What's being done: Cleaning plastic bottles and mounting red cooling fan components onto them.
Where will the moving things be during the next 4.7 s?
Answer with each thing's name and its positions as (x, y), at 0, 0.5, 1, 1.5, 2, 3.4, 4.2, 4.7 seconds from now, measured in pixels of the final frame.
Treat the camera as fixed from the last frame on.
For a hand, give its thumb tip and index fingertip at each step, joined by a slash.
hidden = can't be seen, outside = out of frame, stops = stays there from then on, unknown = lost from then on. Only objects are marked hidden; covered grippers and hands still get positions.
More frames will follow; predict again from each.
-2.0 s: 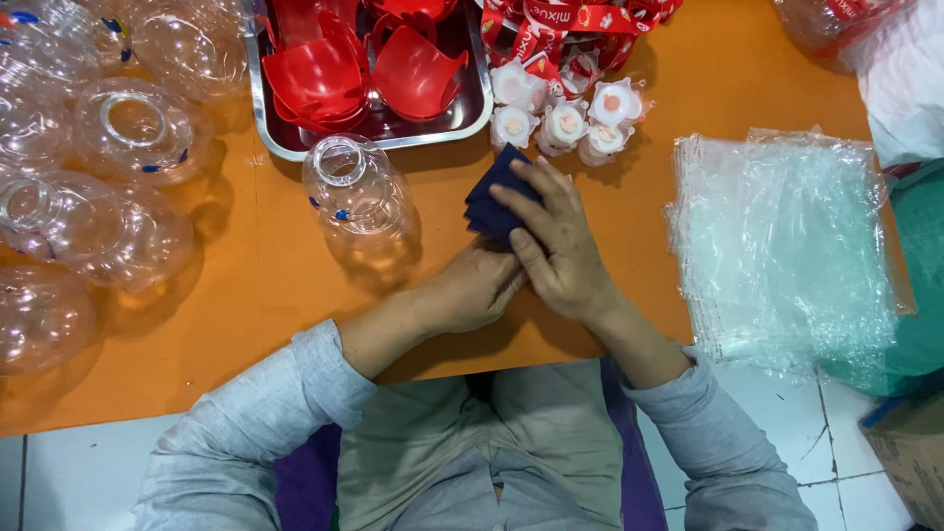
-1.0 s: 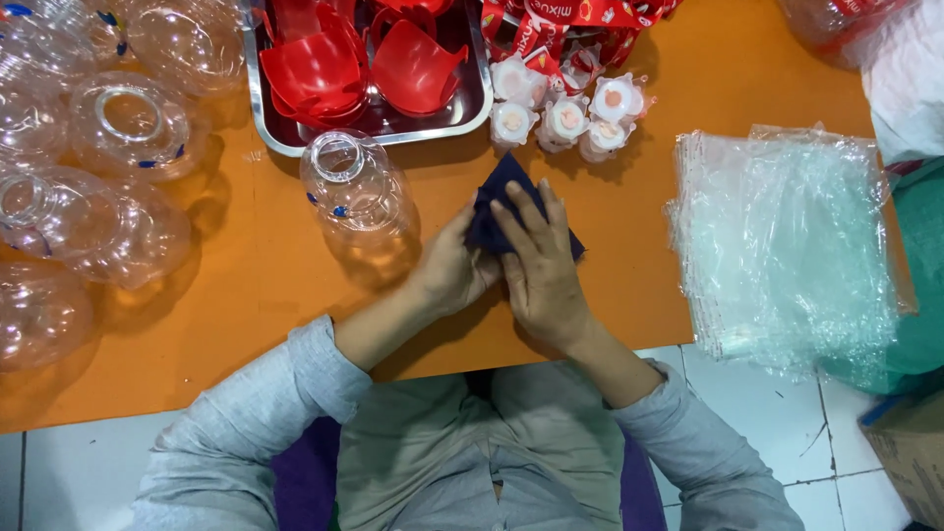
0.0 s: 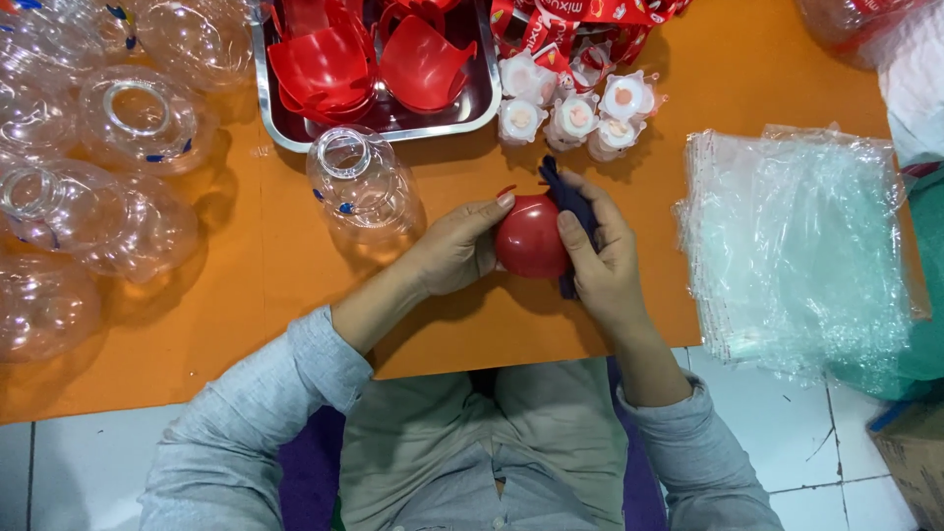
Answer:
red curved plastic shell: (533, 236) (510, 240) (517, 244) (497, 238) (477, 234) (484, 238) (490, 244) (494, 243)
dark blue cloth: (572, 218) (525, 223) (541, 210) (517, 236) (495, 211) (512, 218) (504, 240) (528, 224)
left hand: (515, 196)/(535, 216) (489, 203)/(510, 202) (499, 206)/(521, 199) (489, 191)/(515, 176) (474, 184)/(513, 185) (477, 196)/(515, 193) (490, 190)/(525, 202) (488, 187)/(533, 191)
right hand: (562, 216)/(565, 172) (532, 240)/(517, 220) (561, 214)/(540, 193) (498, 241)/(501, 218) (481, 260)/(473, 244) (506, 246)/(500, 228) (509, 268)/(512, 223) (525, 221)/(517, 203)

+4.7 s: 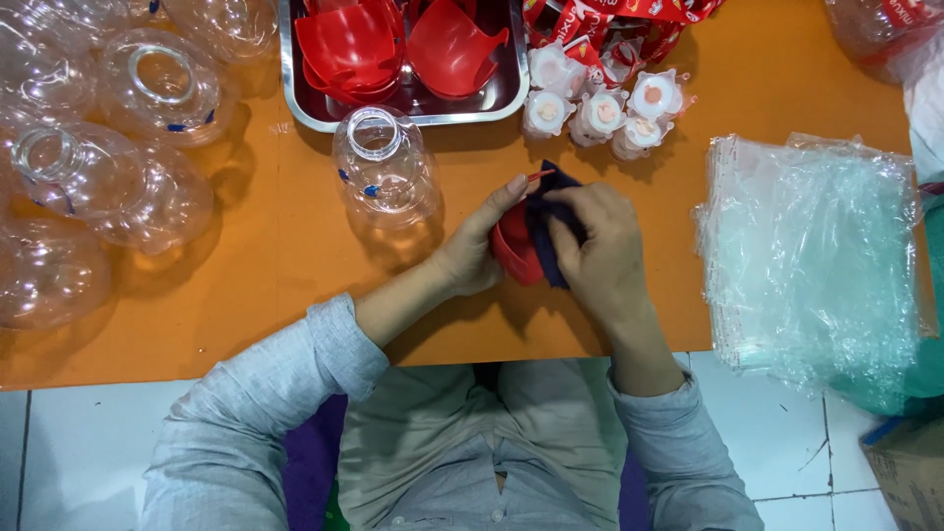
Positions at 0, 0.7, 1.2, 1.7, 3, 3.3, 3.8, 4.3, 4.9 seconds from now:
red curved plastic shell: (518, 236) (521, 244) (532, 248) (516, 235) (516, 231) (521, 241) (508, 247) (583, 222) (569, 203)
dark blue cloth: (553, 218) (542, 225) (555, 229) (549, 234) (538, 240) (541, 223) (518, 265) (641, 243) (572, 240)
left hand: (517, 179)/(560, 185) (527, 196)/(565, 195) (538, 198)/(582, 198) (515, 168)/(561, 170) (515, 171)/(561, 175) (519, 167)/(565, 177) (519, 167)/(561, 197) (550, 203)/(559, 209) (549, 204)/(569, 210)
right hand: (549, 215)/(543, 197) (524, 256)/(509, 229) (549, 217)/(578, 182) (554, 218)/(548, 197) (537, 236)/(534, 216) (561, 196)/(556, 184) (530, 264)/(508, 239) (610, 238)/(633, 212) (554, 274)/(542, 246)

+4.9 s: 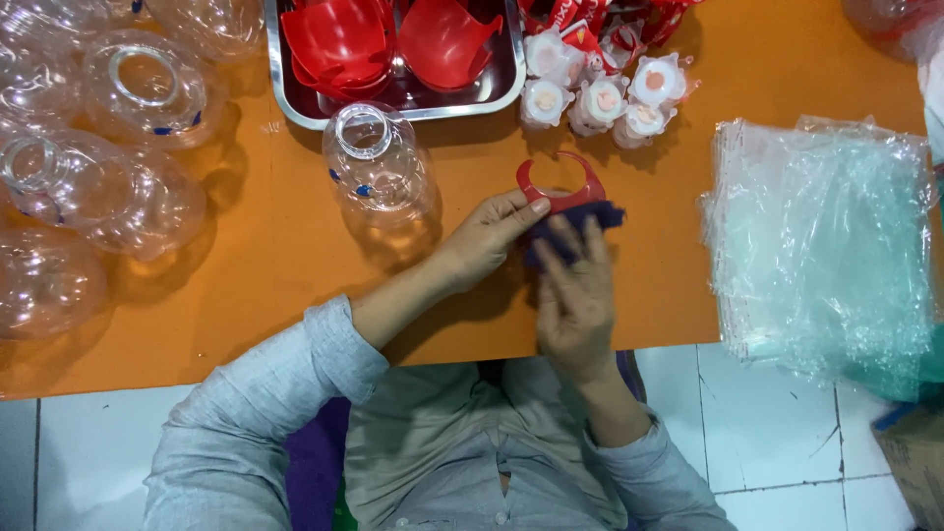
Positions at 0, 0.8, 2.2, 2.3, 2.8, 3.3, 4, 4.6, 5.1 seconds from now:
red curved plastic shell: (568, 195) (563, 202) hidden hidden (590, 241) (561, 217) (559, 210) (563, 210) (561, 233)
dark blue cloth: (571, 233) (571, 246) (565, 238) (562, 239) (653, 213) (579, 230) (583, 223) (563, 243) (619, 215)
left hand: (547, 196)/(568, 201) (559, 203)/(568, 224) (549, 283)/(558, 285) (549, 289)/(556, 291) (574, 277)/(561, 288) (568, 258)/(580, 270) (563, 220)/(583, 212) (539, 205)/(561, 202) (548, 212)/(569, 214)
right hand: (553, 268)/(540, 240) (595, 231)/(605, 235) (571, 230)/(618, 168) (563, 220)/(594, 162) (720, 204)/(678, 186) (589, 237)/(615, 182) (581, 228)/(627, 179) (515, 280)/(565, 224) (628, 219)/(582, 232)

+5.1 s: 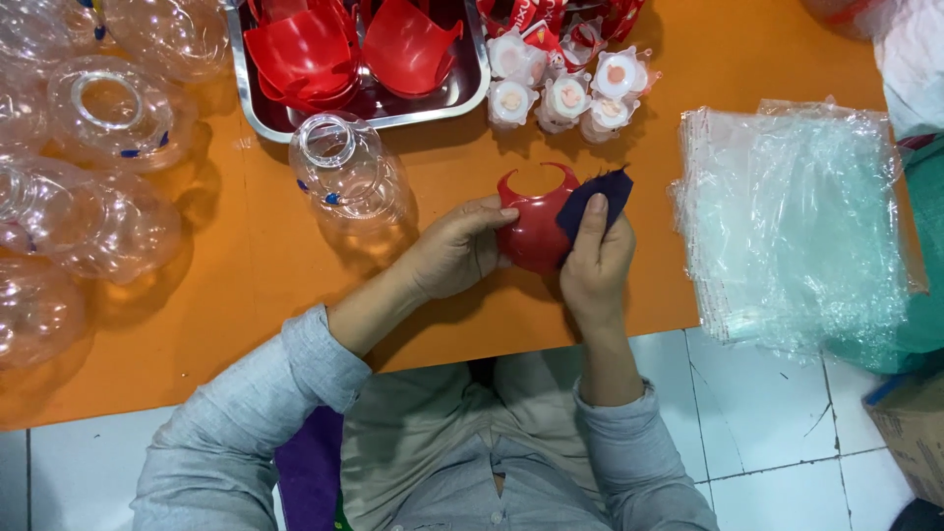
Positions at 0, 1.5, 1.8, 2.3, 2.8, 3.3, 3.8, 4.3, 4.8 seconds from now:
red curved plastic shell: (537, 226) (524, 208) (527, 194) (542, 240) (577, 226) (536, 214) (543, 212) (536, 204) (535, 199)
dark blue cloth: (593, 205) (546, 229) (524, 234) (601, 236) (640, 239) (568, 215) (633, 190) (510, 228) (511, 234)
left hand: (522, 206)/(543, 206) (527, 213)/(516, 223) (506, 195)/(510, 216) (533, 236)/(531, 231) (558, 250)/(565, 233) (542, 234)/(561, 216) (541, 231)/(559, 217) (477, 175)/(537, 194) (476, 177)/(515, 218)
right hand: (601, 208)/(559, 224) (553, 238)/(558, 182) (504, 276)/(507, 217) (601, 215)/(571, 247) (654, 212)/(605, 227) (582, 197)/(576, 162) (672, 185)/(668, 148) (512, 279)/(495, 220) (520, 278)/(500, 222)

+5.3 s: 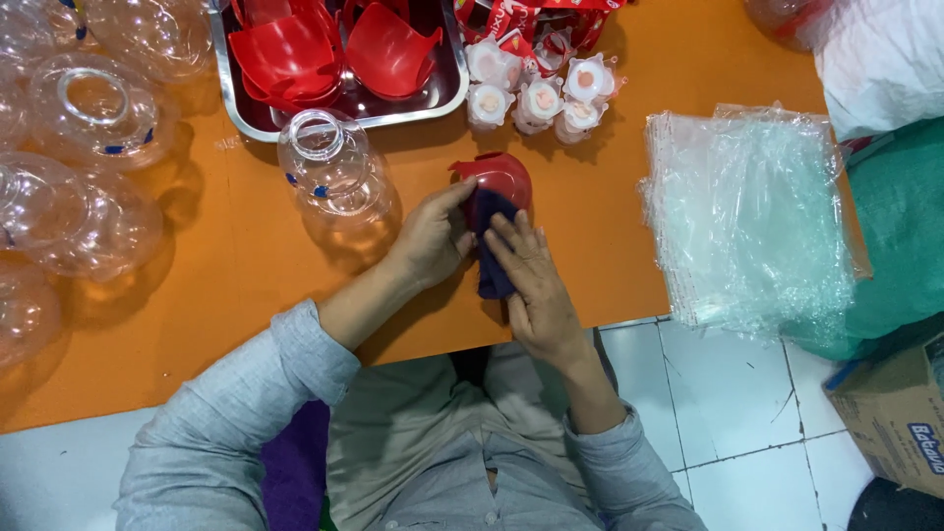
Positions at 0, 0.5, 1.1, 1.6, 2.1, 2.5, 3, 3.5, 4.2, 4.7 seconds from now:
red curved plastic shell: (500, 183) (505, 184) (508, 203) (531, 189) (514, 210) (534, 231) (547, 203) (495, 224) (488, 235) (486, 226)
dark blue cloth: (496, 242) (487, 241) (522, 218) (494, 235) (536, 224) (551, 209) (595, 195) (493, 231) (502, 199) (489, 235)
left hand: (476, 173)/(482, 191) (473, 178)/(491, 182) (506, 228)/(533, 236) (522, 257)/(530, 274) (516, 247)/(508, 270) (520, 269)/(513, 279) (523, 225)/(507, 172) (471, 185)/(505, 173) (476, 178)/(509, 212) (468, 179)/(505, 204)
right hand: (516, 275)/(484, 233) (473, 286)/(490, 222) (529, 244)/(539, 190) (497, 250)/(483, 197) (517, 266)/(556, 205) (559, 203)/(546, 202) (625, 185)/(576, 190) (487, 248)/(482, 246) (495, 215)/(500, 207) (485, 255)/(478, 240)

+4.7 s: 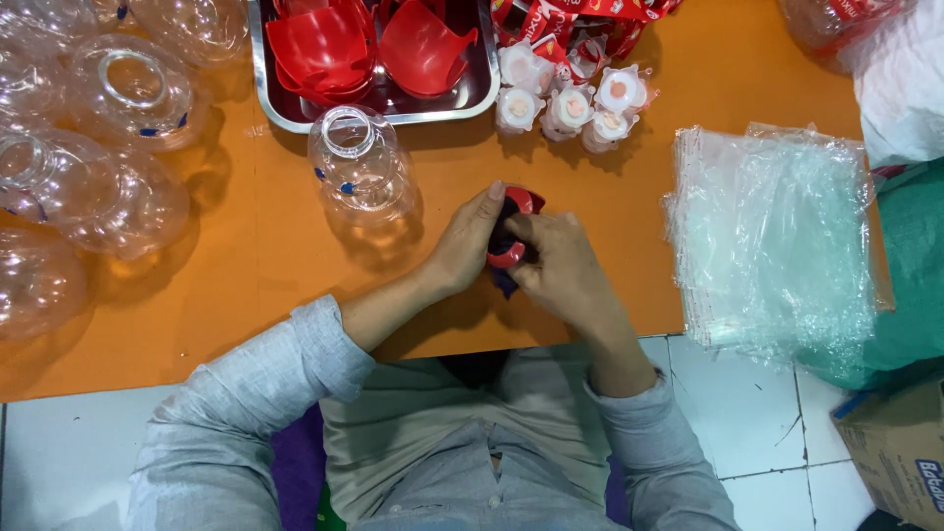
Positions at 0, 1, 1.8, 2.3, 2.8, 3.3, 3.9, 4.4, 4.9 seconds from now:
red curved plastic shell: (509, 230) (534, 224) (540, 216) (539, 209) (561, 237) (550, 221) (550, 223) (533, 210) (528, 179)
dark blue cloth: (510, 239) (559, 250) (570, 220) (545, 219) (601, 223) (578, 228) (579, 184) (567, 210) (530, 221)
left hand: (494, 182)/(529, 209) (502, 184)/(532, 194) (540, 241)/(548, 244) (529, 254)/(545, 252) (550, 259)/(542, 272) (547, 241)/(558, 246) (547, 243)/(559, 240) (534, 224)/(548, 223) (520, 190)/(543, 181)
right hand: (505, 259)/(499, 243) (514, 271)/(523, 248) (574, 227)/(560, 202) (550, 241)/(538, 199) (595, 208)/(584, 196) (582, 257)/(582, 208) (600, 212)/(577, 178) (533, 268)/(579, 198) (473, 287)/(529, 216)

